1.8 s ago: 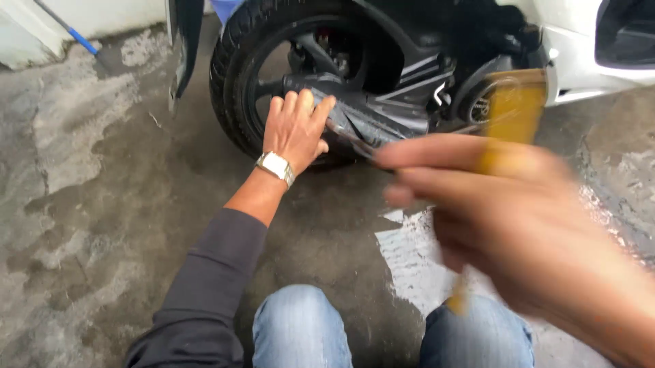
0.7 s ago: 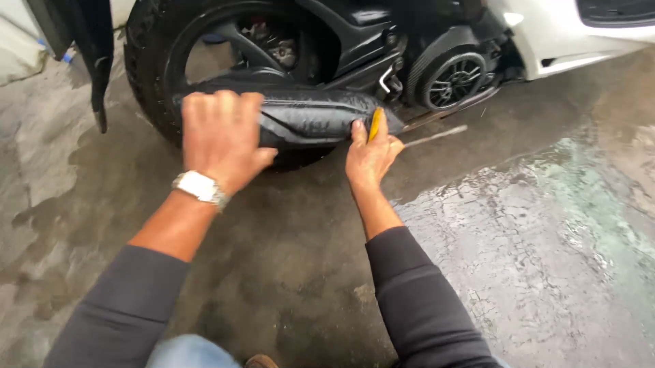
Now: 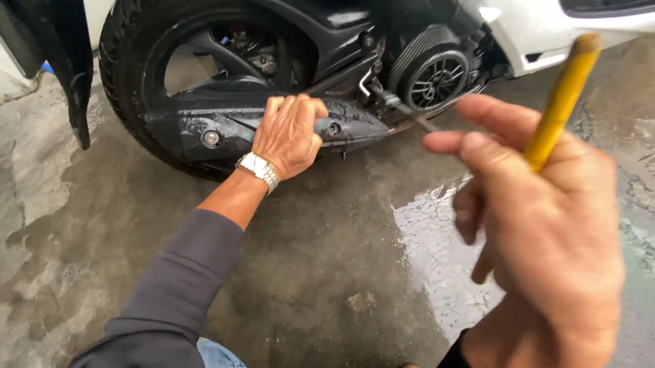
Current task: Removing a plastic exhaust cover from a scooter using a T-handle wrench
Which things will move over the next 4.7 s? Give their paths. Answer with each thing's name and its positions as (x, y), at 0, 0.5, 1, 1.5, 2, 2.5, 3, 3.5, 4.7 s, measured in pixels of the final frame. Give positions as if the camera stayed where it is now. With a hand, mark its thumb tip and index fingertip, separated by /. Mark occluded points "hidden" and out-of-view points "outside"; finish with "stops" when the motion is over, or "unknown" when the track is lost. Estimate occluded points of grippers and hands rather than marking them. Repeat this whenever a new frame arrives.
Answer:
yellow T-handle wrench: (532, 158) (426, 109) (457, 77) (490, 119) (483, 191) (497, 194) (487, 185) (509, 153) (437, 118)
small silver bolt: hidden (308, 104) (315, 100) (321, 112) (330, 122) (328, 114) (324, 120) (325, 102) (332, 129)
left hand: (307, 136)/(319, 113) (321, 107)/(316, 105) (315, 107)/(319, 90) (324, 115)/(328, 99) (328, 121)/(328, 112) (326, 115)/(327, 105) (327, 120)/(325, 107) (328, 109)/(324, 94) (336, 129)/(338, 117)
right hand: (461, 138)/(451, 110) (384, 115)/(380, 114) (525, 26)/(463, 61) (363, 115)/(360, 112) (357, 127)/(354, 120) (361, 142)/(358, 138) (366, 140)/(364, 135) (368, 142)/(363, 136) (347, 147)/(351, 129)

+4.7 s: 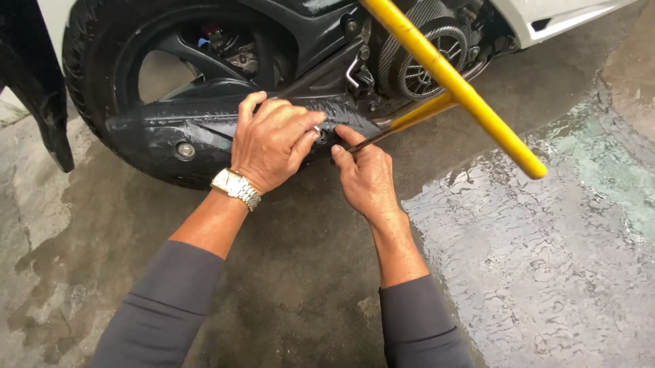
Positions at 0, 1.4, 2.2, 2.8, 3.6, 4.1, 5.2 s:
yellow T-handle wrench: (435, 105) (394, 114) (384, 122) (382, 121) (463, 148) (462, 205) (447, 173)
small silver bolt: (316, 130) (326, 139) hidden hidden hidden hidden (329, 138)
left hand: (320, 129)/(322, 115) (326, 147)/(317, 144) (327, 137)/(319, 126) (329, 136)/(322, 136) (331, 144)/(321, 132) (327, 144)/(320, 132) (330, 141)/(329, 128)
right hand: (337, 147)/(339, 127) (339, 151)/(338, 127) (341, 152)/(339, 126) (340, 151)/(338, 126) (340, 142)/(338, 138) (325, 142)/(332, 144) (325, 141)/(333, 138)

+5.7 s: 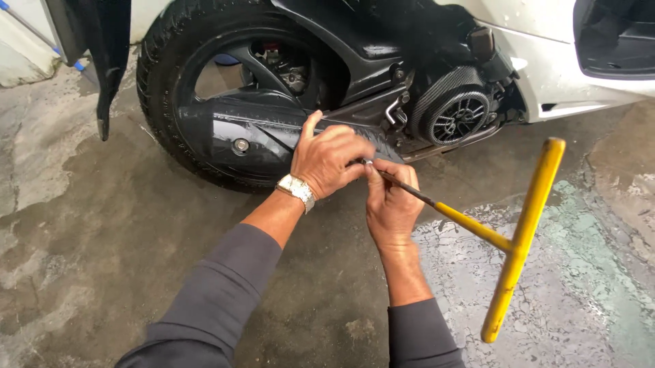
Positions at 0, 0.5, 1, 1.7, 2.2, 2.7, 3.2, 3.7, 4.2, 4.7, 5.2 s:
yellow T-handle wrench: (473, 226) (462, 225) (469, 222) (421, 235) (409, 232) (410, 243) (424, 231) (407, 254) (249, 223) (177, 236) (168, 230)
left hand: (374, 164)/(372, 153) (372, 163)/(367, 156) (370, 161)/(367, 156) (365, 163)/(365, 159) (354, 165)/(370, 159) (356, 155)/(370, 149) (357, 152)/(374, 148) (289, 141)/(291, 164) (254, 137)/(242, 162) (246, 134)/(237, 157) (242, 134)/(233, 157)
right hand: (371, 166)/(378, 166) (366, 166)/(373, 165) (369, 163)/(374, 163) (409, 244)/(436, 192) (451, 221)/(450, 235) (414, 266)/(420, 238) (414, 247)/(417, 214) (437, 293)/(405, 239) (279, 258)/(249, 210) (196, 258)/(180, 232) (183, 244)/(184, 235)

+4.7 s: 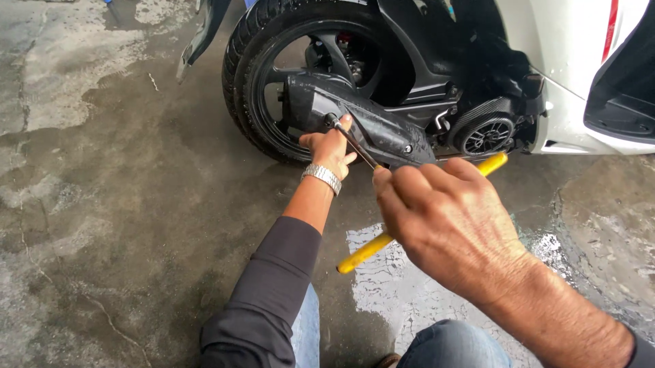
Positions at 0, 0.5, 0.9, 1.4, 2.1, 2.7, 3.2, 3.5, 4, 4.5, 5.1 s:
yellow T-handle wrench: (382, 176) (371, 172) (423, 160) (405, 114) (352, 178) (378, 178) (371, 174) (375, 185) (370, 189) (485, 228) (487, 208)
left hand: (347, 115)/(324, 132) (346, 115)/(320, 131) (347, 128)/(358, 131) (349, 108)/(357, 104) (363, 155)/(362, 141) (366, 156)/(372, 142) (363, 160)/(364, 154) (355, 158)/(368, 150) (366, 161)/(377, 154) (478, 207)/(491, 202) (479, 194)/(492, 191)
right hand: (395, 192)/(384, 174) (385, 182)/(382, 177) (375, 155)/(376, 142) (404, 232)/(394, 145) (342, 195)/(365, 95) (379, 205)/(404, 163) (402, 237)/(357, 177) (391, 214)/(379, 143) (369, 204)/(390, 175) (502, 250)/(494, 233) (499, 228)/(497, 216)

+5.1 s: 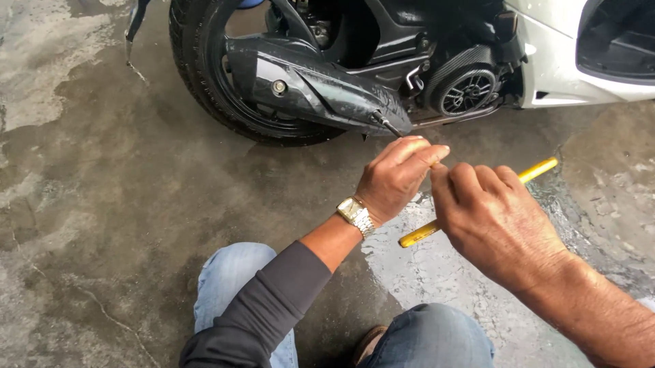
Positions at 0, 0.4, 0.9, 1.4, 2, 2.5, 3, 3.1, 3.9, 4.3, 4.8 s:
yellow T-handle wrench: (438, 169) (443, 161) (453, 167) (461, 144) (443, 147) (436, 167) (450, 167) (450, 170) (449, 156) (434, 151) (381, 137)
left hand: (431, 154)/(444, 149) (436, 149)/(447, 144) (438, 149)/(455, 142) (319, 124)/(340, 71) (318, 123)/(339, 71) (395, 145)/(398, 109) (413, 137)/(414, 134) (413, 137)/(410, 136) (446, 151)/(449, 143) (426, 151)/(438, 139) (330, 123)/(340, 85)
right hand: (448, 190)/(447, 177) (460, 186)/(450, 169) (469, 187)/(450, 162) (494, 159)/(470, 138) (470, 160)/(451, 146) (460, 191)/(448, 179) (463, 187)/(451, 172) (461, 188)/(451, 173) (458, 172)/(445, 155) (465, 170)/(440, 145) (376, 134)/(378, 122)

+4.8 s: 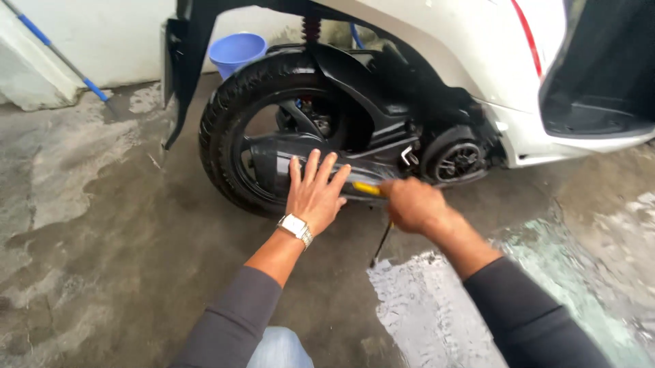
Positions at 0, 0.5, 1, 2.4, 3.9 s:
yellow T-handle wrench: (389, 210) (386, 197) (415, 195) (419, 202) (402, 190)
left hand: (342, 201)/(348, 169) (336, 203)/(339, 161) stops
right hand: (385, 207)/(384, 196) (398, 191)/(381, 168) (408, 185)/(398, 174) (414, 177)/(417, 178) (394, 195)/(393, 161)

